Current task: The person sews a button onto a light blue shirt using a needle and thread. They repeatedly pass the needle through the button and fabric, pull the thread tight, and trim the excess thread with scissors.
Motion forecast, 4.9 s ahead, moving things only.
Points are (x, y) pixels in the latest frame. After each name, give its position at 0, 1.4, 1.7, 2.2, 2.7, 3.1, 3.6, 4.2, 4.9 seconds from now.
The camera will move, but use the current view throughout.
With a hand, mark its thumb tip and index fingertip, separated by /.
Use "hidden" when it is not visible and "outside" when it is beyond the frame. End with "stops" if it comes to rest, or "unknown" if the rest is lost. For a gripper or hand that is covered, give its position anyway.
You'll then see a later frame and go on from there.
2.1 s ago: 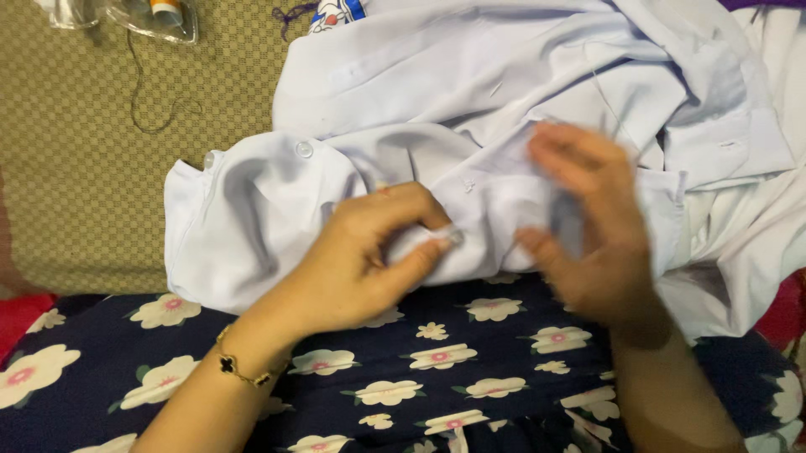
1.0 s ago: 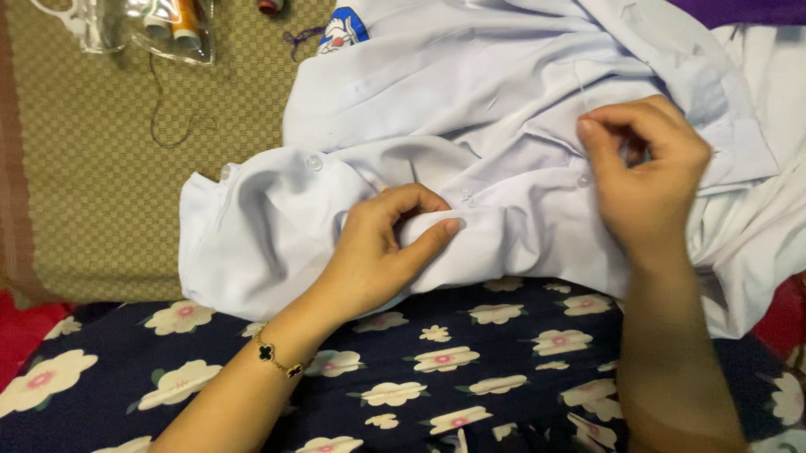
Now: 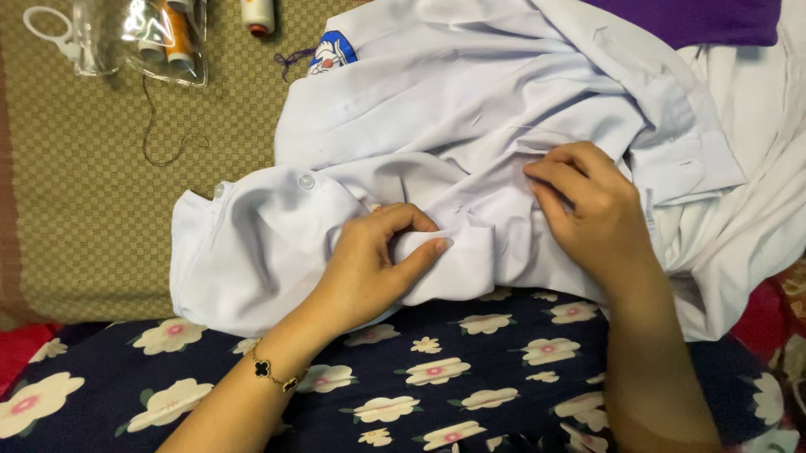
sewing needle with white thread: (525, 171) (494, 220) (483, 243) (486, 247) (486, 251) (471, 240) (470, 240) (520, 242) (479, 242)
small clear button: hidden hidden (483, 270) (479, 264) (476, 264) (466, 249) (466, 243) (467, 236) (469, 233)
left hand: (442, 246)/(432, 239) (470, 259)/(469, 252) (475, 274)/(472, 263) (469, 268)/(465, 260) (467, 265)/(464, 274) (461, 253)/(459, 262) (459, 247)/(459, 250) (457, 239)/(452, 234) (457, 242)/(453, 235)
right hand: (533, 186)/(531, 167) (510, 231)/(500, 213) (497, 236)/(487, 231) (496, 247)/(490, 245) (494, 250)/(491, 251) (478, 244)/(476, 224) (473, 246)/(478, 246) (546, 236)/(547, 235) (499, 257)/(493, 244)

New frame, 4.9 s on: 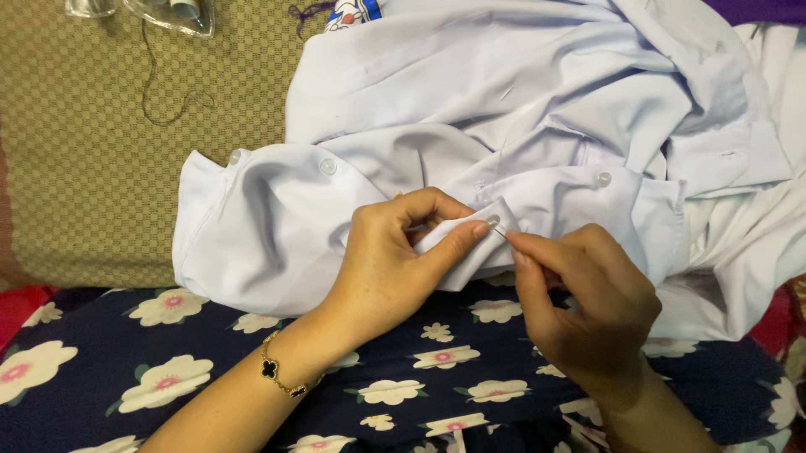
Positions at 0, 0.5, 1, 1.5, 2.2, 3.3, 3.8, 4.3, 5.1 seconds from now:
sewing needle with white thread: (501, 232) (492, 233) (494, 238) (503, 251) (617, 201) (780, 181) (772, 165) (499, 217) (763, 213)
left hand: (479, 230)/(475, 222) (478, 235)/(476, 220) (480, 255)/(489, 234) (483, 270)/(505, 264) (488, 296)/(494, 296) (494, 303)/(501, 295) (496, 305)/(507, 292) (501, 284)/(510, 284) (468, 277)/(487, 278)
right hand: (521, 249)/(517, 235) (507, 248)/(506, 233) (502, 255)/(503, 241) (518, 266)/(514, 245) (627, 194)/(617, 199) (760, 175)/(747, 189) (736, 184)/(727, 169) (519, 224)/(498, 207) (766, 215)/(748, 227)

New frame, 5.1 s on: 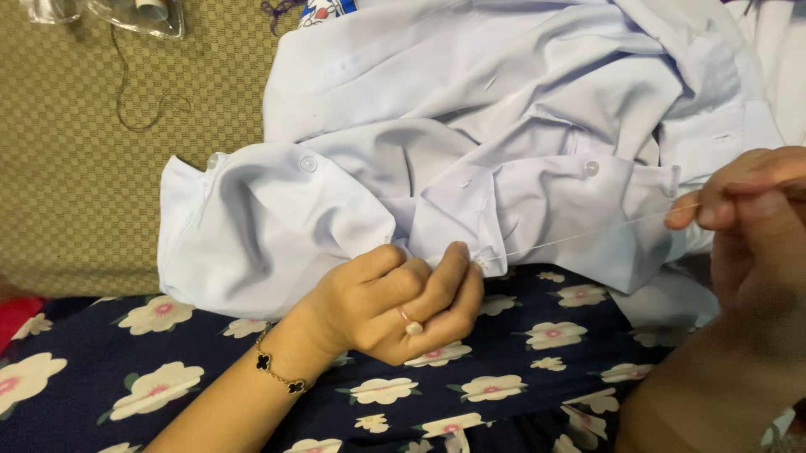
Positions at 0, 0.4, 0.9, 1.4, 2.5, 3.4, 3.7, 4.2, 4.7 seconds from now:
sewing needle with white thread: (743, 190) (587, 164) (513, 176) (485, 236) (476, 234) (632, 207) (494, 228) (478, 225) (476, 229)
small clear button: hidden hidden hidden (482, 251) (472, 230) (458, 211) (472, 216) stops
left hand: (450, 269)/(469, 268) (467, 253)/(468, 238) (493, 281)/(493, 276) (473, 254)/(469, 244) (464, 229)/(456, 238) (449, 215)/(438, 211) (458, 227)/(453, 216) (462, 234)/(457, 220) (451, 224)/(445, 210)
right hand: (746, 192)/(729, 205) (615, 171)/(605, 161) (518, 191)/(509, 179) (502, 245)/(486, 232) (491, 232)/(487, 211) (633, 198)/(645, 207) (516, 233)/(515, 225) (494, 236)/(493, 223) (486, 238)/(486, 220)

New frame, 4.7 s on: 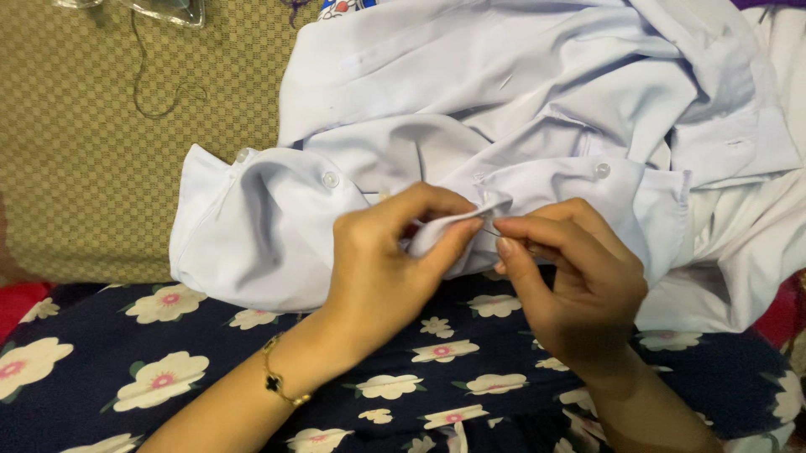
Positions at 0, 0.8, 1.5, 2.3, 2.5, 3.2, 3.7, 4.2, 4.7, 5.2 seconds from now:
sewing needle with white thread: (492, 230) (496, 230) (494, 231) (508, 278) (506, 276) (500, 247) (604, 131) (646, 130) (660, 148) (515, 251)
left hand: (468, 225)/(463, 209) (477, 228)/(467, 211) (471, 248)/(481, 222) (488, 270)/(496, 252) (482, 266)/(490, 251) (481, 274)/(491, 254) (494, 265)/(499, 252) (484, 250)/(479, 236) (483, 281)/(476, 290) (478, 274)/(485, 273)
right hand: (503, 240)/(504, 222) (507, 235)/(518, 223) (505, 235)/(520, 215) (523, 240)/(508, 202) (514, 247)/(504, 230) (510, 247)/(502, 241) (618, 128)/(601, 134) (657, 136)/(644, 148) (674, 157)/(657, 162) (546, 242)/(533, 235)

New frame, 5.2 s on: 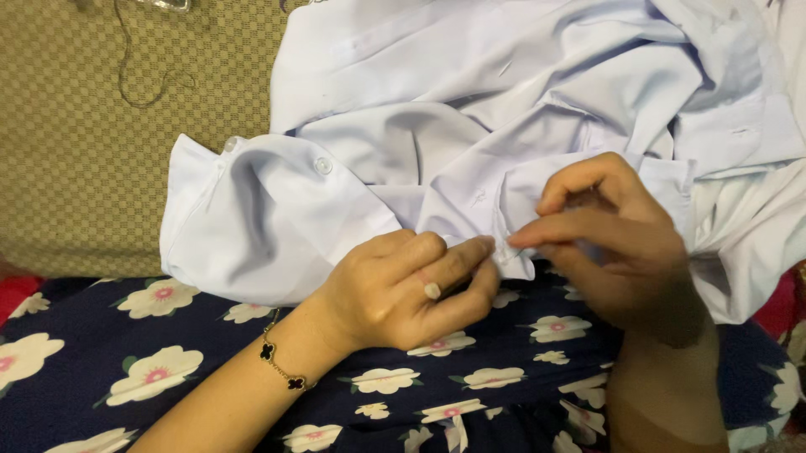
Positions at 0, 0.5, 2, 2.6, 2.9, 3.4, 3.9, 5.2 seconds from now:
sewing needle with white thread: (511, 244) (499, 235) (494, 221) (493, 220) (496, 221) (497, 232) (496, 211) (487, 215)
small clear button: hidden (498, 251) (486, 238) (489, 239) (491, 240) (489, 249) (475, 223) (476, 230)
left hand: (474, 267)/(481, 266) (487, 250)/(486, 249) (477, 230)/(479, 244) (479, 230)/(478, 244) (480, 232)/(481, 246) (482, 240)/(478, 248) (468, 219)/(470, 230) (468, 223)/(467, 234)
right hand: (542, 235)/(529, 228) (514, 237)/(507, 228) (503, 240)/(494, 235) (504, 236)/(493, 232) (505, 239)/(495, 234) (503, 241)/(498, 234) (489, 232)/(487, 220) (485, 234)/(477, 225)

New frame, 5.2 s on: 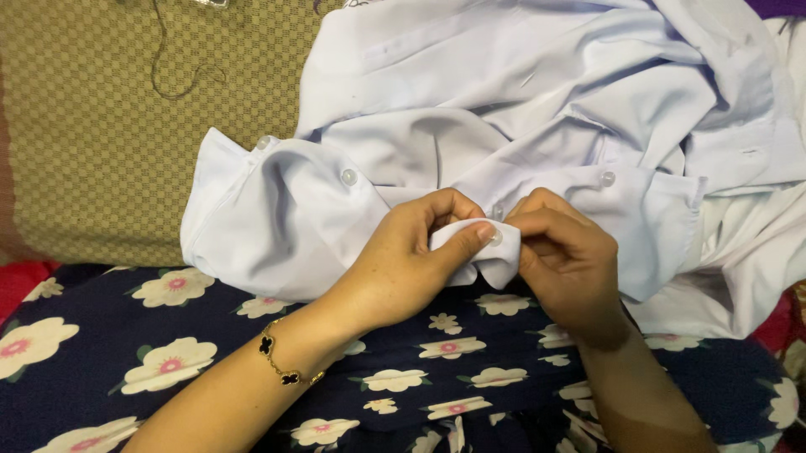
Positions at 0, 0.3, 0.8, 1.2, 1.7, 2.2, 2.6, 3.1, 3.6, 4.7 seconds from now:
sewing needle with white thread: (505, 223) (508, 209) (488, 223) (482, 220) (490, 226) (604, 219) (719, 218) (502, 219) (491, 221) (495, 215)
small clear button: (495, 237) (486, 217) (484, 221) (484, 218) (483, 214) (483, 210) (485, 214) (495, 212) hidden hidden
left hand: (489, 229)/(485, 240) (478, 217)/(477, 225) (475, 211)/(470, 217) (477, 217)/(478, 216) (478, 228)/(471, 231) (477, 215)/(469, 222) (474, 217)/(465, 222) (484, 220)/(481, 217) (482, 226)/(478, 209) (483, 243)/(496, 232)
right hand: (502, 241)/(495, 232) (501, 231)/(499, 219) (494, 225)/(503, 210) (482, 217)/(489, 212) (498, 225)/(503, 229) (614, 215)/(616, 216) (716, 194)/(710, 208) (521, 229)/(516, 212) (502, 234)/(501, 216) (522, 264)/(527, 245)

